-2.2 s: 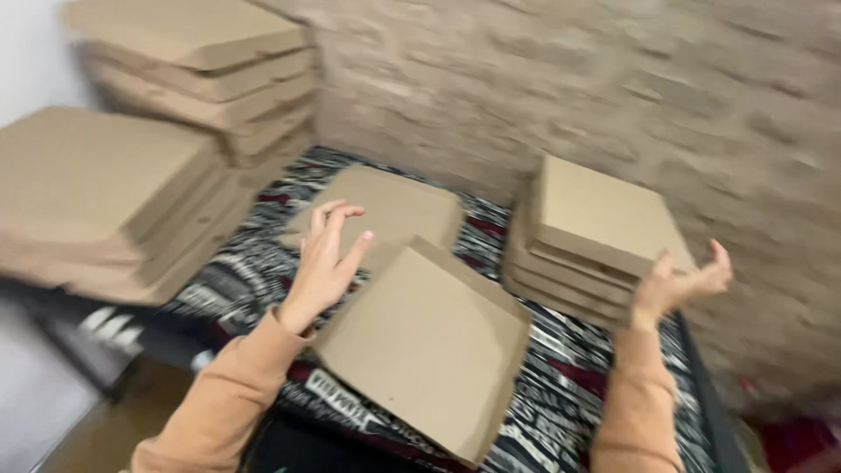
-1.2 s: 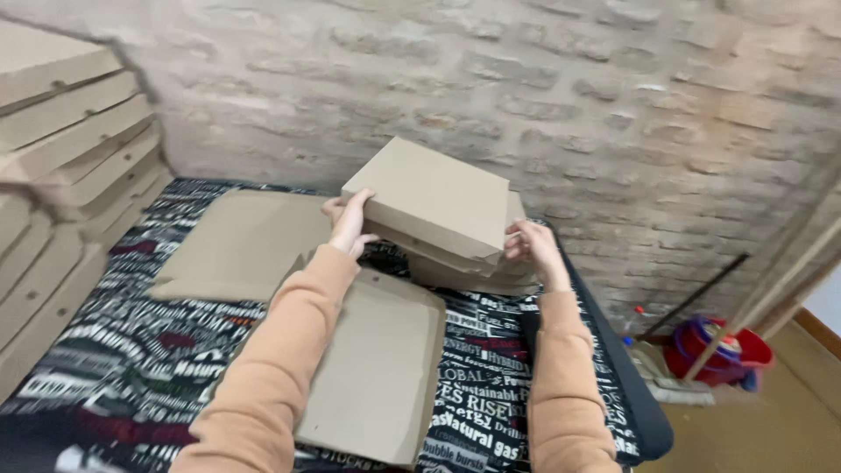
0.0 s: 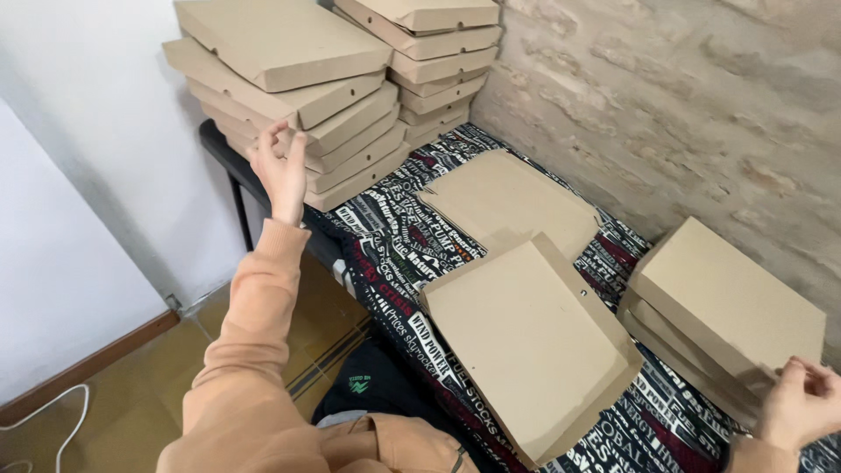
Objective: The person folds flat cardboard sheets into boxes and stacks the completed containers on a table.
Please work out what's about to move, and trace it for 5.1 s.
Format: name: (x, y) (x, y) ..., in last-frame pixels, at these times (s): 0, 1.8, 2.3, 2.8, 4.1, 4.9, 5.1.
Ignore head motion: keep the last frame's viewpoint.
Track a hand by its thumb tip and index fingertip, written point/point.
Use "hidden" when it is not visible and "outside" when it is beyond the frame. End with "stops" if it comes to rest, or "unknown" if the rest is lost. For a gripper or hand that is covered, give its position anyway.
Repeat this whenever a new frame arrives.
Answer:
closed cardboard pizza box: (729, 302) (671, 112) outside outside stops
closed cardboard pizza box with curved slit: (686, 364) (686, 364) (686, 364) (686, 364) (668, 207) outside hidden
folded cardboard box tray: (530, 344) (530, 344) (530, 344) (530, 344) (530, 344) (530, 344) (521, 310)
left hand: (300, 136)/(289, 124) (545, 167)/(514, 133) (294, 57)/(231, 33) (417, 130)/(419, 98) (565, 193)/(548, 179) (279, 30)/outside (434, 182)/(430, 167)
right hand: (800, 360)/(802, 356) outside/(832, 363) unknown

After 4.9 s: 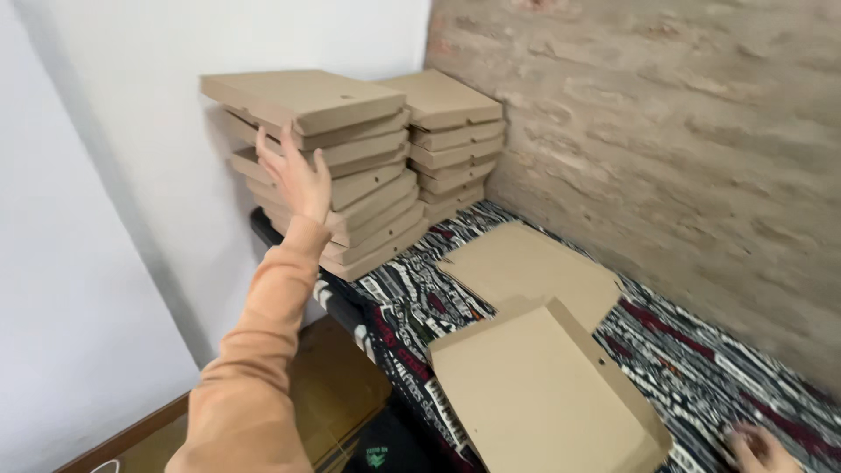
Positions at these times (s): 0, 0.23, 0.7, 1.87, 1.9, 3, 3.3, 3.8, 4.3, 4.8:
folded cardboard box tray: (545, 394) (544, 429) (569, 387) (762, 407) (763, 407) outside stops
cardboard sheet for box lid: (528, 269) (528, 269) (528, 269) (528, 269) (528, 269) (572, 282) (568, 282) (597, 258) (613, 247) (704, 315)
left hand: (319, 153)/(288, 124) (458, 275)/(453, 260) (485, 341)/(491, 324) (575, 355)/(580, 340) (576, 353)/(579, 339) (555, 336)/(579, 339) (537, 325)/(572, 324) (533, 259)/(560, 244) (513, 224)/(483, 213) (566, 250)/(568, 236)
right hand: (721, 437)/(726, 422) (692, 450)/(692, 459) (712, 417)/(716, 397) outside outside outside outside outside outside outside

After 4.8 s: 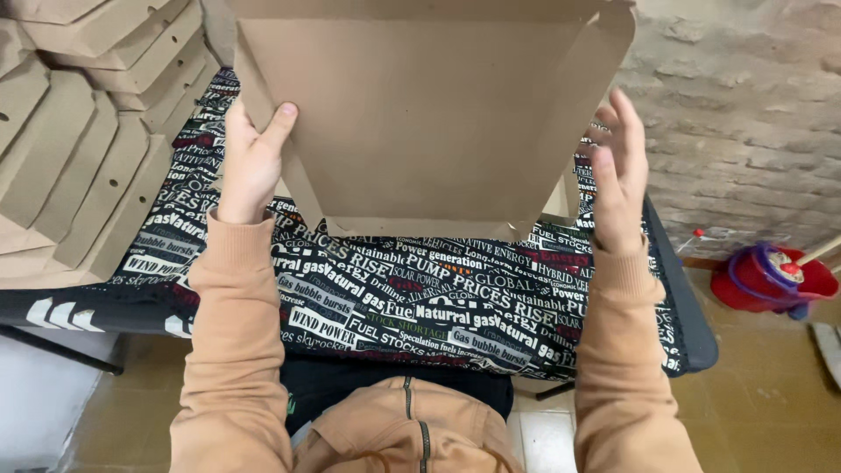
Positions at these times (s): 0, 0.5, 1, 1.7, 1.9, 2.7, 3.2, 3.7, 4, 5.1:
cardboard sheet for box lid: (423, 116) (381, 140) (364, 149) (339, 158) (340, 155) (378, 135) (380, 140) (366, 149) (367, 149) (435, 108)
left hand: (294, 99)/(286, 81) (393, 90)/(414, 32) (437, 114)/(452, 117) (426, 128)/(431, 125) (420, 128)/(428, 125) (343, 75)/(353, 70) (278, 97)/(268, 40) (450, 121)/(456, 117) (451, 119)/(476, 103) (317, 83)/(280, 61)
right hand: (599, 142)/(618, 87) (488, 114)/(495, 91) (497, 127)/(483, 105) (470, 158)/(464, 104) (481, 147)/(459, 118) (495, 127)/(501, 93) (501, 124)/(536, 86) (498, 148)/(474, 118) (498, 140)/(487, 103) (575, 94)/(566, 95)

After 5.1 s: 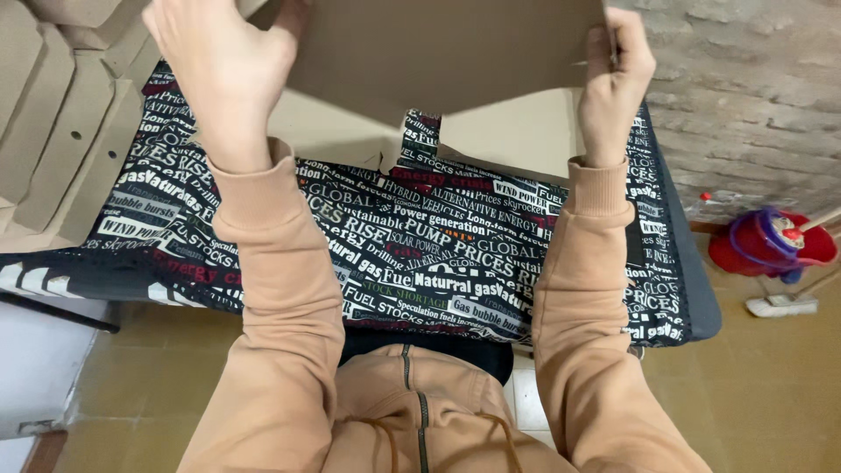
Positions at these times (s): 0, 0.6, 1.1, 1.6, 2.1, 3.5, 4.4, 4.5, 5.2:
folded cardboard box tray: (510, 134) (510, 134) (510, 134) (510, 134) (510, 134) (540, 119) (649, 46) (654, 16) (505, 80)
cardboard sheet for box lid: (440, 39) (550, 74) (560, 89) (546, 100) (526, 94) (519, 96) (685, 80) (681, 23) (515, 130)
left hand: (303, 6)/outside (420, 43)/outside (456, 70)/(487, 31) (500, 98)/(483, 44) (467, 119)/(466, 107) (485, 155)/(484, 141) (476, 110)/(478, 105) (438, 80)/(441, 78) (351, 160)/(349, 129)
right hand: (599, 26)/(589, 28) (611, 108)/(642, 79) (689, 118)/(653, 96) (645, 116)/(633, 98) (605, 136)/(603, 125) (555, 122)/(564, 144) (600, 106)/(662, 105) (605, 108)/(660, 85) (525, 159)/(514, 126)

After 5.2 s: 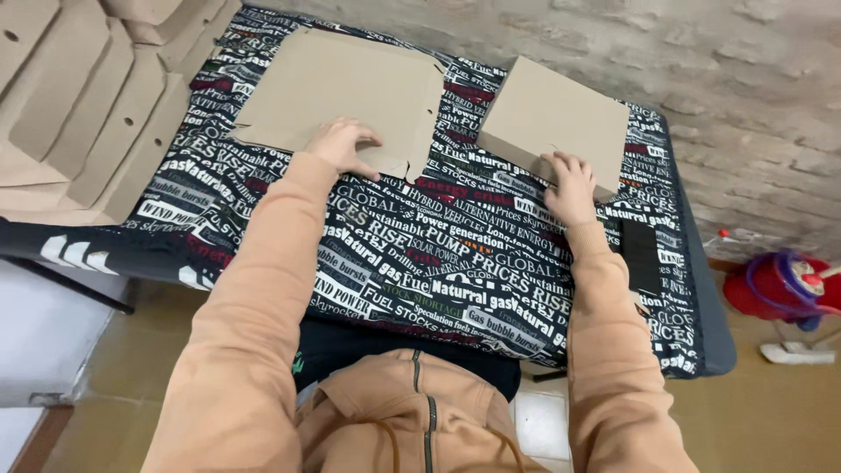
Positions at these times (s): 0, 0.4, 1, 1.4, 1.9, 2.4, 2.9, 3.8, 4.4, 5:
folded cardboard box tray: (555, 125) (616, 122) stops
cardboard sheet with round holes: (342, 102) (344, 91) (379, 81) (339, 104) (340, 121) (331, 123) (368, 68) (341, 85) (373, 75) (323, 105)
left hand: (380, 176)/(380, 147) (373, 139)/(389, 132) (421, 25)/(477, 20) (470, 44)/(477, 64) (453, 72)/(467, 68) (430, 48)/(449, 53) (270, 22)/outside (467, 46)/(482, 43) outside (444, 66)/(450, 76)
right hand: (549, 190)/(540, 157) (522, 195)/(510, 164) (528, 82)/(527, 47) (539, 79)/(521, 60) (513, 93)/(491, 59) (481, 101)/(523, 26) (517, 78)/(512, 56) (496, 99)/(561, 24) (529, 67)/(523, 59) (503, 106)/(491, 50)

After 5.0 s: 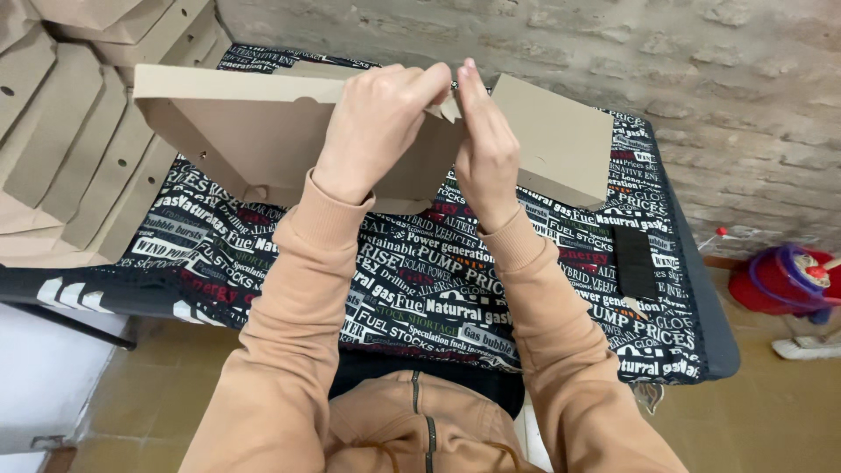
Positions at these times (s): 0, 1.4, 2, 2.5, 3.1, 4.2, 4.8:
cardboard sheet with round holes: (302, 138) (347, 138) (375, 132) (534, 114) (536, 141) stops
flat cardboard sheet: (315, 70) (315, 70) (315, 70) (315, 70) (330, 123) (359, 118) (351, 115)
left hand: (418, 92)/(424, 102) (403, 93)/(427, 94) (286, 59)/(277, 38) (356, 170)/(364, 138) (366, 170)/(376, 167) (387, 63)/(398, 3) (487, 52)/(487, 65)
right hand: (480, 125)/(462, 75) (497, 111)/(473, 90) (457, 149)/(458, 116) (589, 163)/(596, 157) (539, 156)/(536, 144) (514, 90)/(518, 64) (530, 89)/(527, 56)

